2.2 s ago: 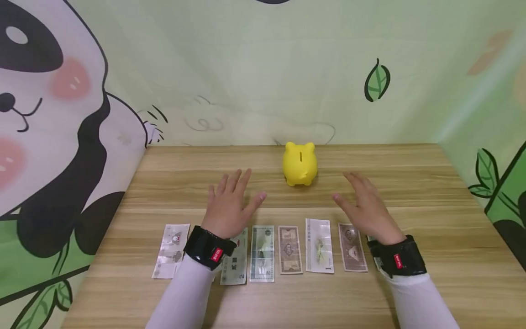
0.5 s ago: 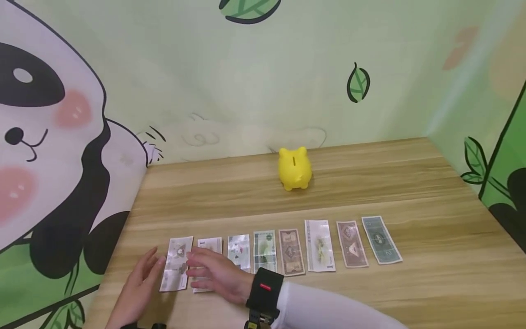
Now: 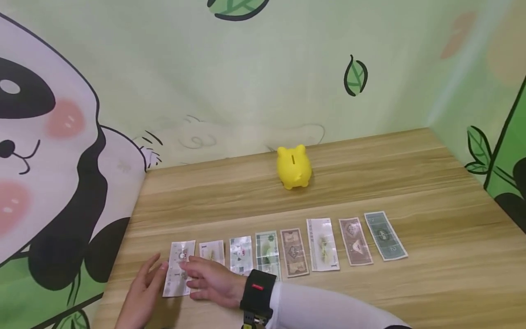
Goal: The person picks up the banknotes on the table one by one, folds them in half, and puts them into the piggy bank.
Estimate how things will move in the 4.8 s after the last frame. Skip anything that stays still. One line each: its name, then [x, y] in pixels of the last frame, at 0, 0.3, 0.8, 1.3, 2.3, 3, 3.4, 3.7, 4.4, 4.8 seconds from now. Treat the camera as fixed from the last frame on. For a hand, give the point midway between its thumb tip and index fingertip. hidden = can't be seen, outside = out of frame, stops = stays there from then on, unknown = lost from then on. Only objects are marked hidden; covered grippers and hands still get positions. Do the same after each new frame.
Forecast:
pale banknote with cartoon print: [178, 268] [178, 268] [178, 267] [183, 256] [264, 219] [292, 198] [289, 199] stops
left hand: [168, 251] [171, 251] [172, 254] [175, 246] [253, 220] [277, 198] [271, 199] stops
right hand: [189, 254] [190, 254] [192, 256] [217, 253] [273, 210] [295, 190] stops

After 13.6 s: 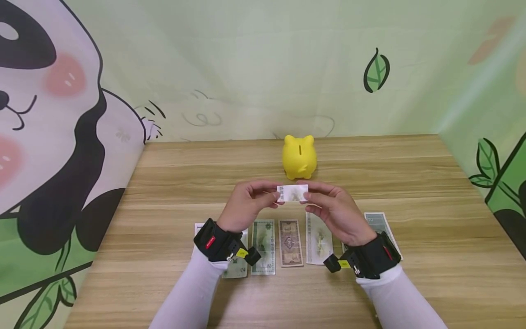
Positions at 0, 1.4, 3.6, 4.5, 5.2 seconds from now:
left hand: [276, 189] [276, 187] [284, 196] [287, 206] [285, 208]
right hand: [295, 187] [297, 187] [293, 194] [290, 197] [290, 198]

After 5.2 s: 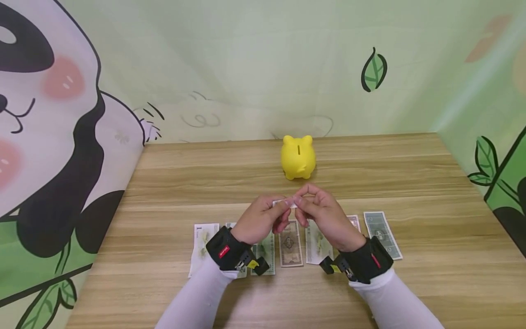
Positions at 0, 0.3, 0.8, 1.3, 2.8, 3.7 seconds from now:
pale banknote with cartoon print: [289, 203] [292, 201] [291, 199] [294, 199] [325, 175] hidden
left hand: [284, 208] [277, 205] [275, 203] [280, 205] [297, 168] unknown
right hand: [289, 198] [291, 196] [292, 196] [294, 202] [323, 181] unknown

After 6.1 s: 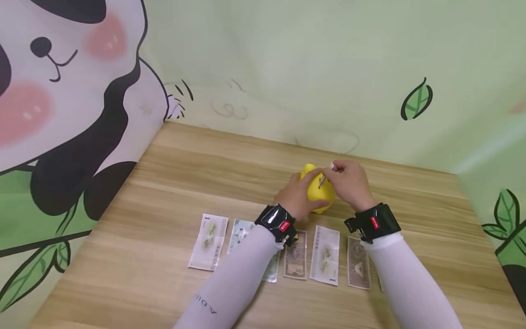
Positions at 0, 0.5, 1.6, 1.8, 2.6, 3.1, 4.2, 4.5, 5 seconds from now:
left hand: [318, 183] [318, 183] [319, 183] [320, 183] [319, 183] [319, 183] [321, 175] [337, 182] [376, 219]
right hand: [321, 173] [318, 174] [317, 173] [316, 174] [315, 181] [316, 180] [324, 179] [348, 190] [384, 215]

